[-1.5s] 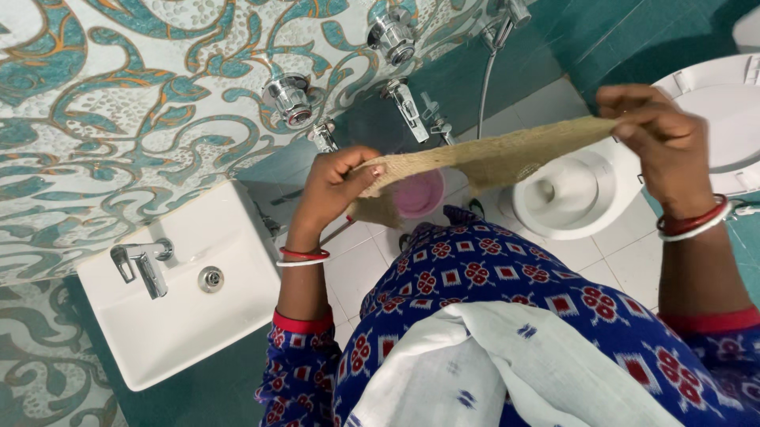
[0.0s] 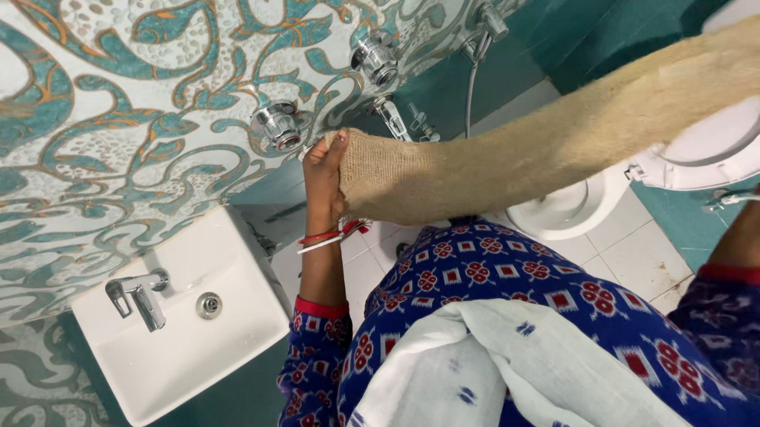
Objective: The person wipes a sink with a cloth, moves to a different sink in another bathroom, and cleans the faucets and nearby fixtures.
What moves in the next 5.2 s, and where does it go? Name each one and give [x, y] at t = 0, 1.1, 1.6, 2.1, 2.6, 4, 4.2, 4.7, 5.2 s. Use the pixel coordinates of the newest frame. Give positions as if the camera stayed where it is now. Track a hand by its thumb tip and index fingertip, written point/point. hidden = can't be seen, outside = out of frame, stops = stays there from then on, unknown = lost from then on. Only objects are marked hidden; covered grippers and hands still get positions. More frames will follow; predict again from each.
beige burlap cloth: [558, 142] [480, 173] [414, 163] [460, 154] [472, 185] [511, 120] [488, 141] [507, 163] [529, 1]
left hand: [342, 136]/[351, 139] [476, 157]/[470, 152] [319, 140]/[326, 136] [340, 117]/[348, 118] [458, 140]/[453, 123] [423, 146]/[434, 138] [449, 139]/[454, 138] [484, 155]/[484, 150] [469, 239]/[468, 223]
right hand: [755, 62]/[745, 67] [484, 194]/[480, 161] [525, 158]/[517, 151] [566, 87]/[571, 63] [483, 153]/[454, 137] [587, 61]/[571, 61] [517, 124]/[516, 99] [541, 137]/[516, 134] [530, 32]/[538, 8]

